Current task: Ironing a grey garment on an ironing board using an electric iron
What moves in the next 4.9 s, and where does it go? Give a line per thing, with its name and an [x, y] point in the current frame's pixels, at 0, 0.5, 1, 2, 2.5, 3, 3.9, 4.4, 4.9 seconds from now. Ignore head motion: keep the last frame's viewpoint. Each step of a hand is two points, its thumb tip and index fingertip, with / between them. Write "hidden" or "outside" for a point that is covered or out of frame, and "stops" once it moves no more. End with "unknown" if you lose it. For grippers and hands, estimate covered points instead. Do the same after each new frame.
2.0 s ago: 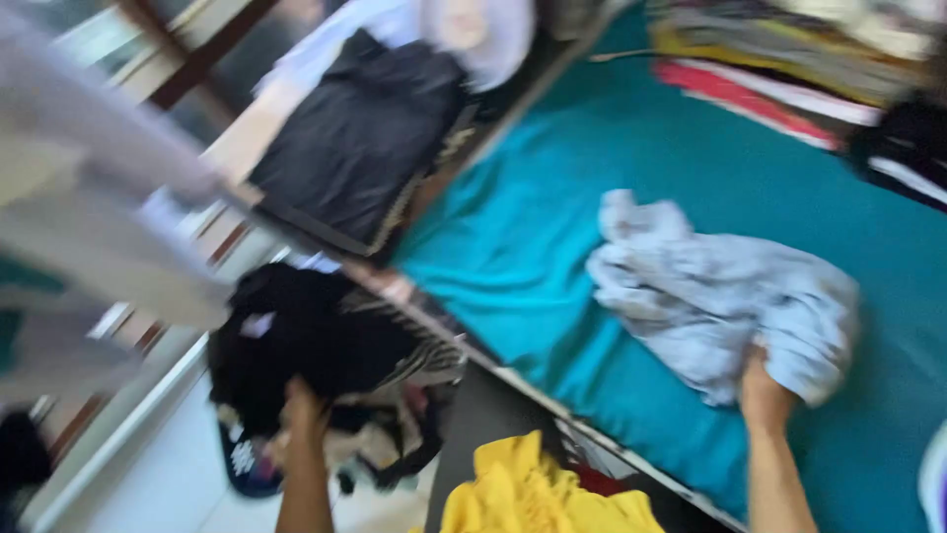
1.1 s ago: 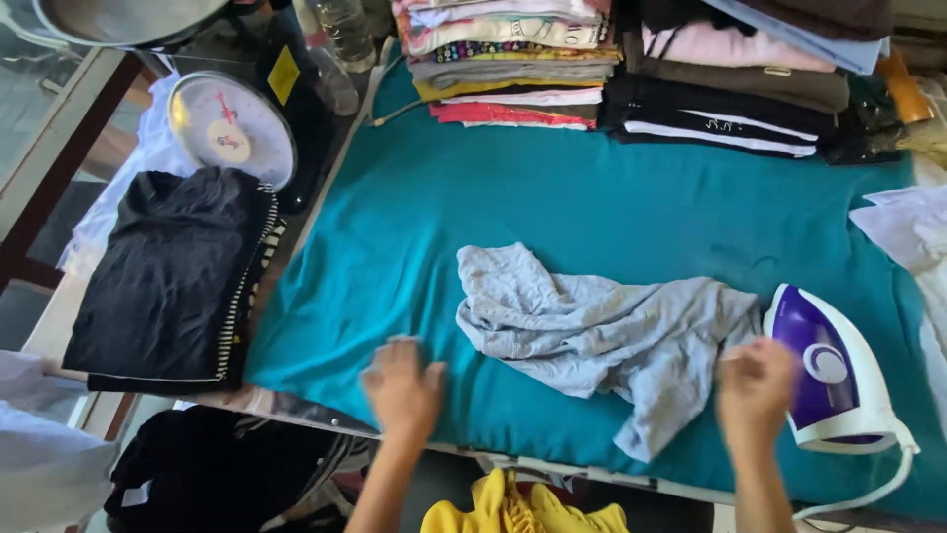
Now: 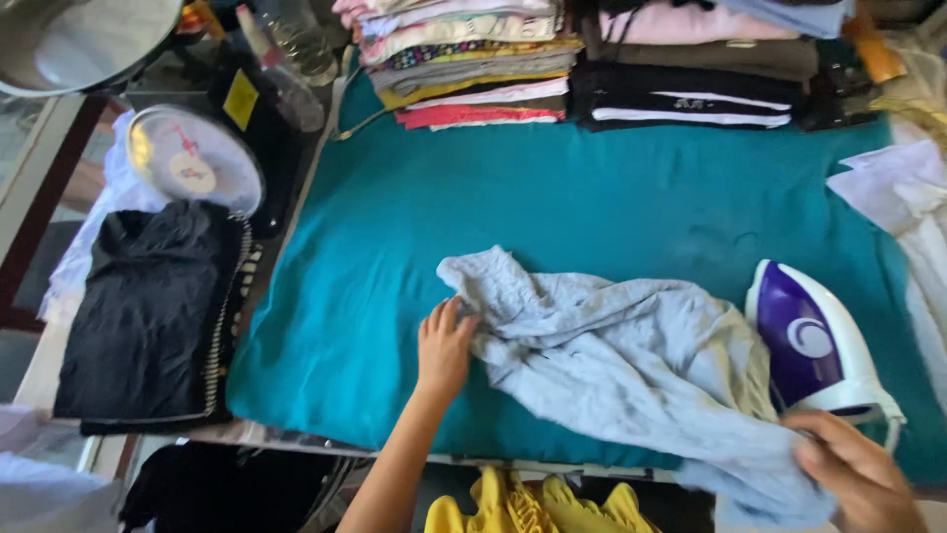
grey t-shirt: [629, 363] [579, 324] [461, 133] [435, 302] [435, 300] [446, 297] [440, 305] [451, 296] [457, 290]
left hand: [470, 334]/[477, 319] [308, 244]/[313, 215] [74, 184]/[48, 159] [308, 427]/[307, 407] [471, 388]/[442, 394] [442, 421]/[430, 442] [441, 399]/[431, 412] [374, 393]/[362, 367] [392, 377]/[384, 368]
right hand: [797, 446]/[782, 430] [817, 319]/[812, 264] [846, 143]/[909, 48] [648, 322]/[651, 305] [639, 313]/[649, 310] [650, 318]/[653, 316] [662, 324]/[661, 327] [670, 322]/[669, 318] [427, 417]/[443, 373]

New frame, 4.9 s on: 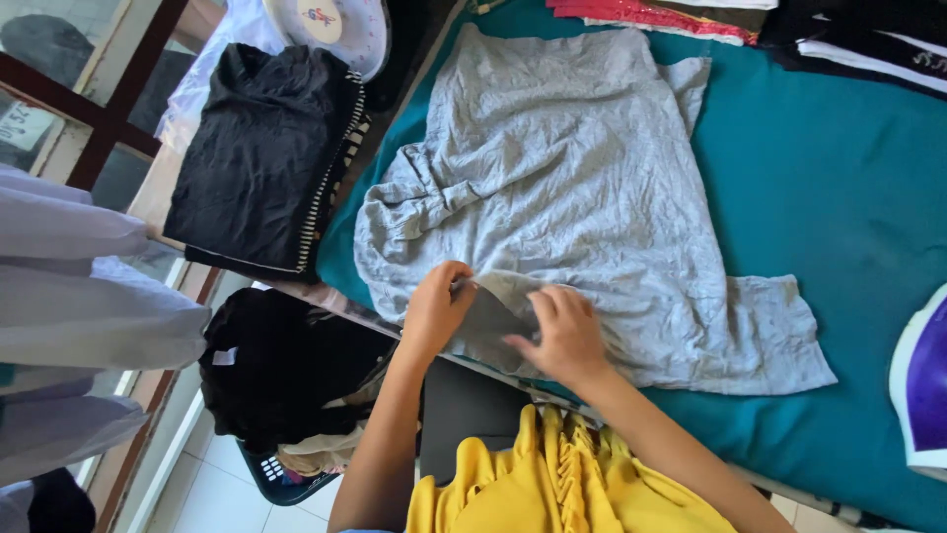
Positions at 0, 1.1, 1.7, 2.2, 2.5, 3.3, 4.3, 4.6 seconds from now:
grey t-shirt: [570, 215] [567, 210] [564, 212] [466, 312] [465, 403] [531, 304] [528, 319] [530, 302]
left hand: [478, 288]/[472, 276] [428, 296]/[426, 294] [397, 300]/[383, 327] [214, 396]/[215, 377] unknown
right hand: [504, 337]/[530, 298] [569, 327]/[561, 316] [627, 325]/[612, 317] [611, 379]/[597, 357] outside/[719, 522] [784, 301]/[794, 294] [796, 303]/[816, 287] [785, 290]/[798, 289]

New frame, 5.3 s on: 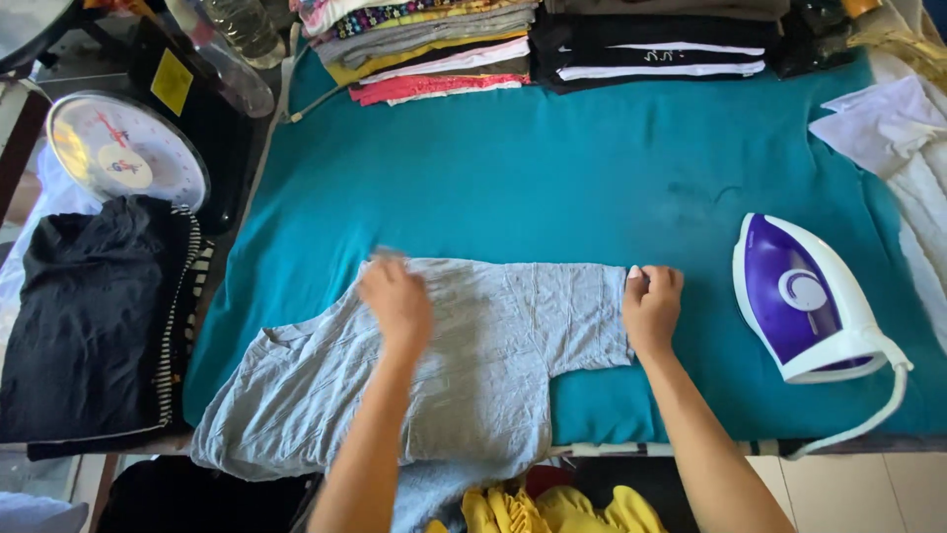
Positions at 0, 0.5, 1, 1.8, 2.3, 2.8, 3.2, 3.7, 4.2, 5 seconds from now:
grey t-shirt: [436, 378] [406, 378] [404, 376] [405, 368] [405, 368] [396, 374] [397, 373] [392, 372] [398, 366] [395, 378]
purple and white electric iron: [802, 299] [802, 299] [802, 299] [802, 299] [782, 292] [546, 336] [484, 289] [458, 299] [597, 326] [431, 281]
left hand: [418, 276]/[398, 267] [509, 319]/[483, 283] [519, 326]/[487, 281] [530, 340]/[500, 284] [506, 324]/[481, 275] [379, 271]/[370, 249] [370, 250]/[366, 254] [362, 248]/[359, 252] [363, 249]/[359, 253] [353, 251]/[355, 254]
right hand: [636, 273]/[638, 278] [619, 345]/[629, 354] [589, 321]/[584, 308] [602, 299]/[638, 240] [755, 245]/[803, 246] [516, 331]/[539, 309] [455, 284]/[485, 271] [435, 292]/[460, 278] [579, 326]/[600, 304] [405, 276]/[431, 264]

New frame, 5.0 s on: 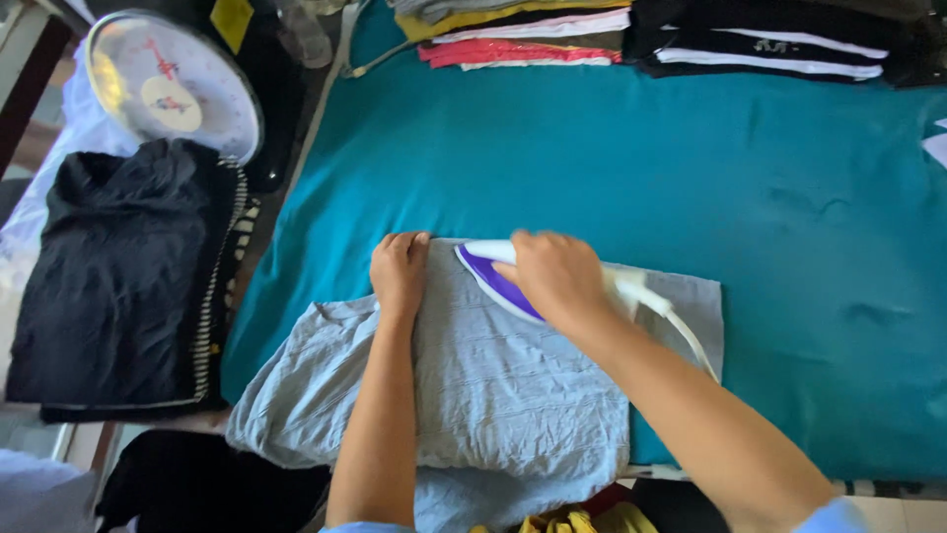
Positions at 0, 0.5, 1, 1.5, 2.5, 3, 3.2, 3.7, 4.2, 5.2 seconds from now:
grey t-shirt: [459, 378] [456, 371] [464, 378] [460, 375] [454, 377] [454, 378] [461, 372] [462, 372] [469, 368] [477, 358]
purple and white electric iron: [543, 284] [662, 312] [537, 303] [671, 336] [609, 310] [583, 315] [734, 327] [736, 330] [731, 315] [848, 233]
right hand: [496, 271]/[525, 262] [624, 287]/[660, 278] [494, 291]/[522, 275] [631, 319]/[671, 307] [565, 308]/[587, 286] [543, 300]/[570, 290] [705, 290]/[746, 298] [707, 297]/[745, 299] [701, 289]/[737, 283] [663, 257]/[693, 232]

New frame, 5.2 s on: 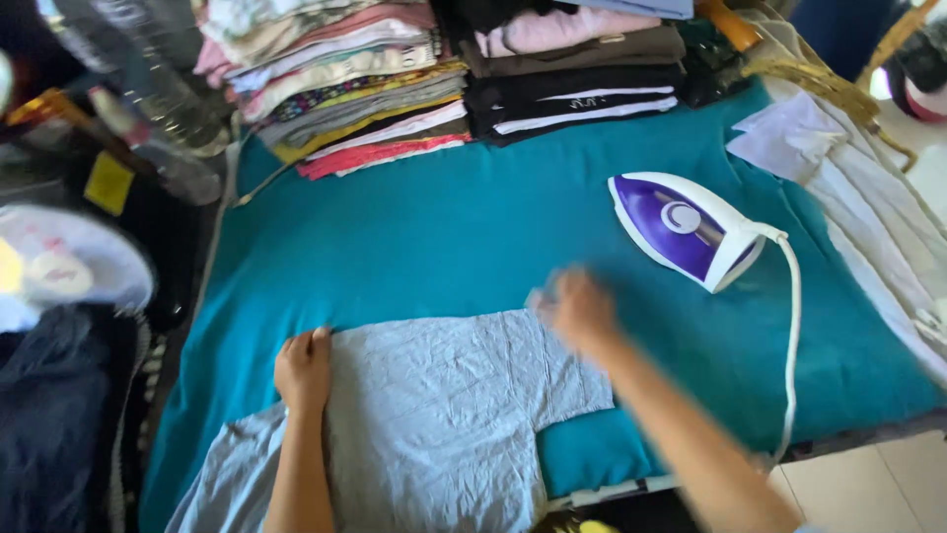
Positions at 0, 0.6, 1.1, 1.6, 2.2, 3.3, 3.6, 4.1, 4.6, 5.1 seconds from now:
grey t-shirt: [407, 437] [552, 489] [612, 531] [570, 522] [560, 460] [580, 490] [569, 482] [567, 448] [553, 445] [553, 443]
left hand: [322, 330]/[323, 335] [543, 375]/[534, 377] outside/[499, 526] outside [367, 393]/[337, 375] [430, 402]/[403, 447] [383, 395]/[401, 395] [371, 338]/[370, 337] [375, 326]/[368, 332] [383, 385]/[371, 388]
right hand: [537, 297]/[559, 270] [743, 456]/[733, 435] [752, 492]/[769, 471] [557, 413]/[566, 409] [650, 345]/[654, 341] [654, 387]/[660, 380] [672, 383]/[675, 379] [646, 336]/[644, 331] [646, 338]/[651, 321] [628, 328]/[631, 320]

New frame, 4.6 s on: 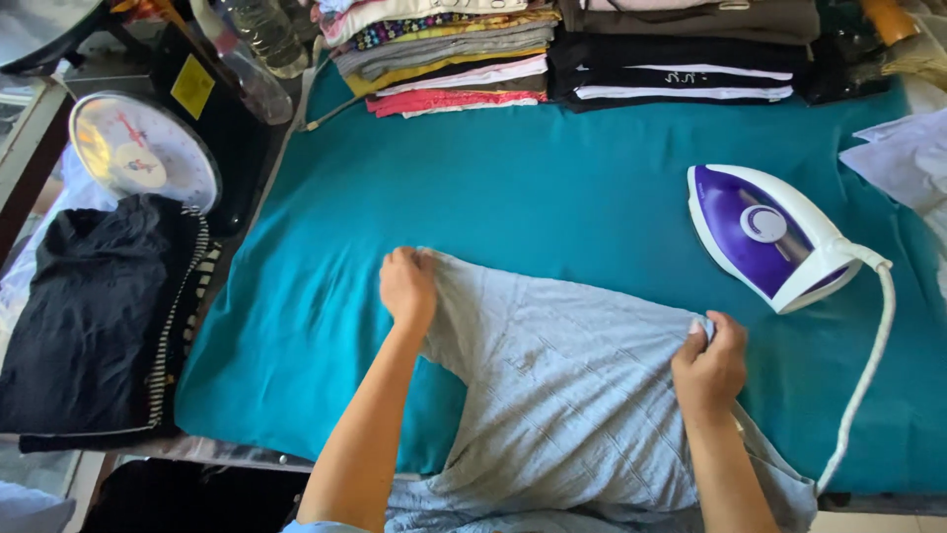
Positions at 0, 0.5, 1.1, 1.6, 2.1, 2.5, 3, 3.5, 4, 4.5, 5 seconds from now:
grey t-shirt: [577, 407] [578, 405] [574, 402] [536, 423] [533, 413] [552, 409] [562, 411] [566, 388] stops
purple and white electric iron: [767, 234] [767, 234] [753, 242] [498, 317] [498, 305] [659, 336] [589, 331] [553, 315] [492, 357] [477, 333] [615, 322]
left hand: [426, 258]/[418, 262] [424, 314]/[412, 314] [421, 342]/[412, 347] [410, 344]/[401, 350] [400, 341]/[397, 349] [404, 339]/[399, 344] [414, 314]/[408, 303] [448, 249]/[446, 250] [440, 243]/[440, 249] [441, 244]/[442, 247] [441, 242]/[444, 242]
right hand: [698, 327]/[708, 311] [682, 313]/[688, 305] [732, 204]/[769, 190] [473, 308]/[490, 292] [468, 295]/[497, 282] [624, 314]/[665, 302] [553, 323]/[578, 294] [524, 296]/[546, 279] [462, 355]/[483, 329] [442, 319]/[466, 300] [575, 299]/[609, 287]

